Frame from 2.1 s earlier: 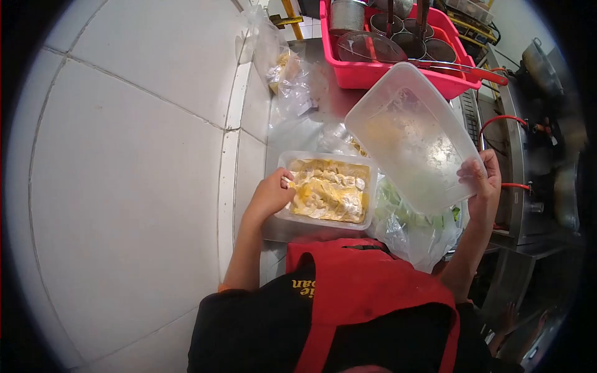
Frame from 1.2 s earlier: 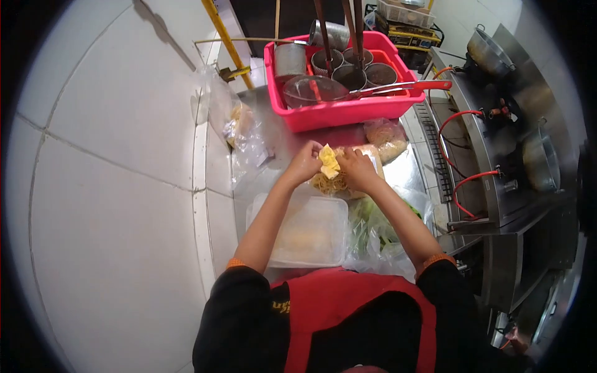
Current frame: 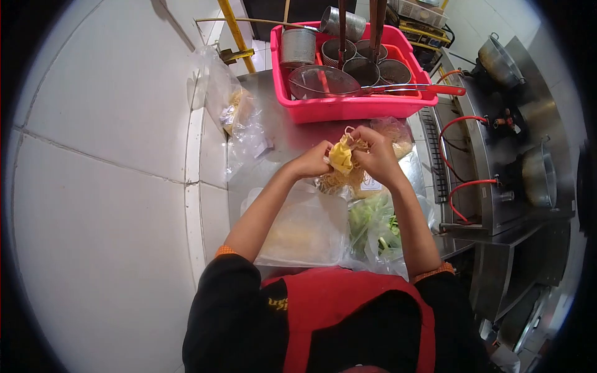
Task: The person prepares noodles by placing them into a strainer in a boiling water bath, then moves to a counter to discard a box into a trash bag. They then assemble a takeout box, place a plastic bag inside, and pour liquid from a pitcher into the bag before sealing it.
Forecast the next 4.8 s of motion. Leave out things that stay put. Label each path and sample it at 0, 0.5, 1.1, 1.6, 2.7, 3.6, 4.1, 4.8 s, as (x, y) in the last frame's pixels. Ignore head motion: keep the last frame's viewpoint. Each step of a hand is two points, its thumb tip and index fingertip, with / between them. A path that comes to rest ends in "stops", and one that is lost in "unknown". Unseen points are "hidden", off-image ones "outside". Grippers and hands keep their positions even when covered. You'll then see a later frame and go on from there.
yellow wonton wrappers: (341, 156) (347, 156) hidden hidden hidden (383, 143) (407, 150) hidden
bundle of yellow noodles: (343, 170) (334, 152) (328, 159) (329, 161) (328, 181) (379, 161) (403, 167) (413, 179)
clear plastic noodle bag: (336, 186) (336, 186) (321, 180) (330, 181) (317, 170) (332, 178) (340, 184) (341, 182)
left hand: (336, 170)/(338, 149) (338, 154)/(343, 150) (324, 180)/(313, 152) (324, 148)/(324, 139) (318, 189)/(310, 161) (309, 176)/(309, 170) (329, 186)/(332, 182) (327, 176)/(325, 174)
right hand: (356, 150)/(353, 140) (363, 156)/(362, 146) (331, 179)/(321, 166) (344, 170)/(329, 154) (331, 186)/(321, 181) (375, 157)/(370, 144) (398, 159)/(393, 150) (402, 171)/(394, 163)

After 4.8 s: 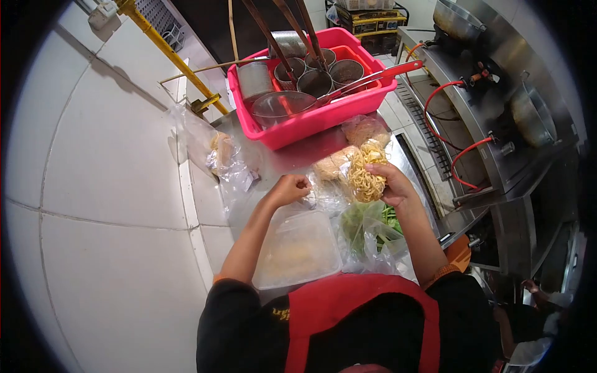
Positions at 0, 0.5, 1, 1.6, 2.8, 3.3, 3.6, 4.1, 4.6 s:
yellow wonton wrappers: hidden hidden hidden (521, 288) hidden (510, 294) (508, 294) (509, 307) hidden
bundle of yellow noodles: (368, 173) (407, 200) (480, 242) (518, 289) (514, 295) (508, 290) (506, 291) (507, 303) (508, 307)
left hand: (310, 191)/(308, 190) (408, 189)/(413, 183) (482, 242)/(497, 232) (521, 281)/(528, 274) (526, 279)/(530, 277) (519, 271)/(522, 270) (519, 273)/(520, 271) (522, 285)/(524, 283) (522, 285)/(524, 283)
right hand: (368, 166)/(360, 160) (414, 188)/(404, 182) (488, 229)/(477, 219) (522, 287)/(522, 279) (518, 293)/(519, 287) (512, 287)/(512, 281) (510, 289)/(510, 283) (511, 301)/(512, 296) (512, 306)/(511, 300)

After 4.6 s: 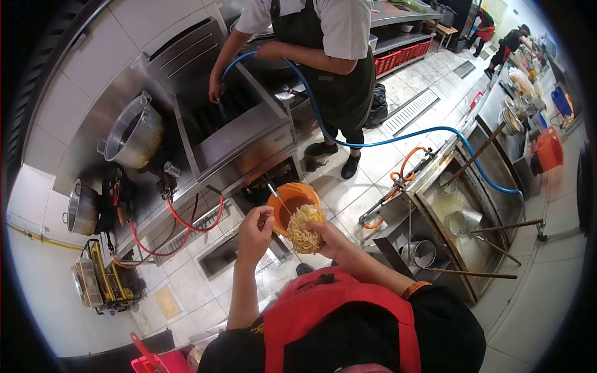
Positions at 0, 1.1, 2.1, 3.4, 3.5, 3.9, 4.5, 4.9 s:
bundle of yellow noodles: (307, 229) (347, 212) (412, 154) (428, 93) (424, 91) (429, 66) (417, 38) (435, 43)
left hand: (271, 218)/(270, 210) (263, 227)/(263, 222) (300, 184)/(300, 178) (303, 126)/(303, 123) (320, 129)/(319, 126) (322, 100)/(313, 93) (324, 70)/(296, 64) (208, 154)/(193, 158)
right hand: (304, 226)/(298, 219) (351, 203)/(344, 199) (420, 146)/(411, 139) (437, 88)/(430, 83) (433, 86)/(428, 82) (437, 63)/(432, 60) (424, 35)/(419, 33) (440, 36)/(437, 37)

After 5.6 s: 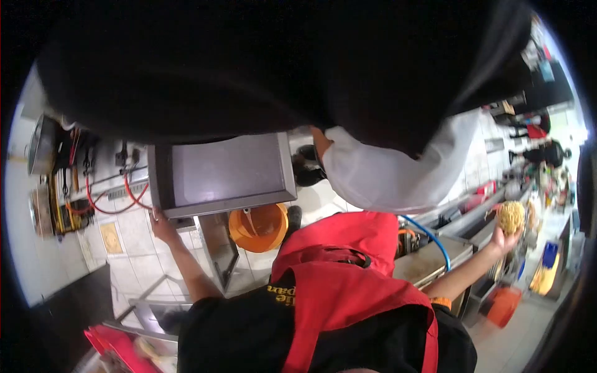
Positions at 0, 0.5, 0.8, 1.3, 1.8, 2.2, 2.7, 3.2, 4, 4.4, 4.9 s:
bundle of yellow noodles: (510, 217) (513, 213) (512, 201) (521, 142) (519, 94) (486, 103) (469, 131) (475, 145) (498, 207) (499, 208) (498, 193)
left hand: (156, 207)/(158, 209) (156, 207)/(158, 207) (157, 209)/(157, 211) (161, 216)/(158, 217) (159, 211)/(158, 218) (340, 175)/(325, 164) (452, 152)/(441, 152) (409, 65)/(408, 49) (401, 54)/(407, 41) (401, 55)/(405, 40) (407, 53)/(410, 42)
right hand: (521, 225)/(518, 211) (524, 220)/(523, 206) (520, 206)/(515, 192) (522, 130)/(516, 120) (534, 106)/(529, 95) (508, 113)/(504, 101) (487, 125)/(485, 119) (494, 132)/(491, 130) (510, 200)/(508, 199) (507, 205)/(505, 204) (512, 184)/(510, 182)

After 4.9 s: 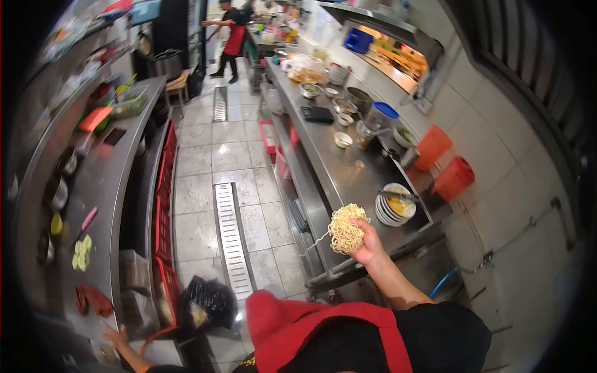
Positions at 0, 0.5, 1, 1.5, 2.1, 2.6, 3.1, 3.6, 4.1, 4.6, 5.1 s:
bundle of yellow noodles: (347, 229) (392, 288) outside outside outside (416, 350) (428, 340) stops
wooden-handled noodle strainer basket: hidden (421, 349) (421, 349) (429, 351) (439, 354) (445, 341) (431, 340) stops
wooden-handled noodle strainer basket: hidden (437, 326) (437, 326) (437, 326) (437, 326) (437, 326) (437, 326) (441, 323) (441, 319) (467, 323) (492, 309)
long metal tongs: hidden hidden hidden outside outside outside outside outside outside (455, 369) (445, 352)
left hand: (118, 330)/(100, 321) (273, 275)/(273, 271) (414, 288)/(411, 293) (460, 372)/(467, 372) (494, 352)/(493, 348) (509, 335)/(508, 332) (489, 328)/(488, 327) (472, 297)/(473, 293) (479, 297)/(480, 293) (496, 308)/(498, 310) (502, 322)/(490, 331)
right hand: (352, 219)/(342, 214) (440, 274)/(434, 266) outside outside (457, 364)/(459, 365) (445, 346)/(454, 346) (459, 359)/(461, 357) outside outside outside (458, 352)/(458, 353)

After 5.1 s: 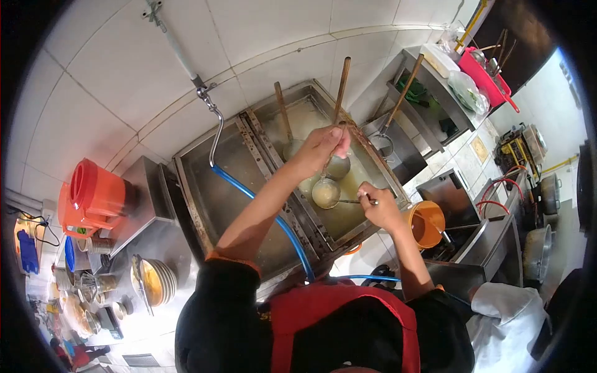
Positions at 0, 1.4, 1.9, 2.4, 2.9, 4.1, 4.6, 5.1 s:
bundle of yellow noodles: (326, 194) (314, 191) (315, 191) (315, 190) (317, 192) stops
long metal tongs: (353, 201) (341, 209) (343, 206) (346, 204) (347, 206) (341, 213) stops
left hand: (338, 130)/(348, 148) (302, 142)/(304, 159) (310, 152)/(310, 165) (315, 151)/(313, 166) (327, 153)/(323, 166) (326, 147)/(324, 160) (326, 145)/(323, 159) (315, 143)/(316, 157)
right hand: (363, 197)/(363, 195) (351, 216)/(352, 225) (354, 212)/(353, 219) (358, 212)/(359, 220) (356, 214)/(356, 222) (356, 216)/(353, 227) (351, 218)/(350, 223) (356, 215)/(356, 221)

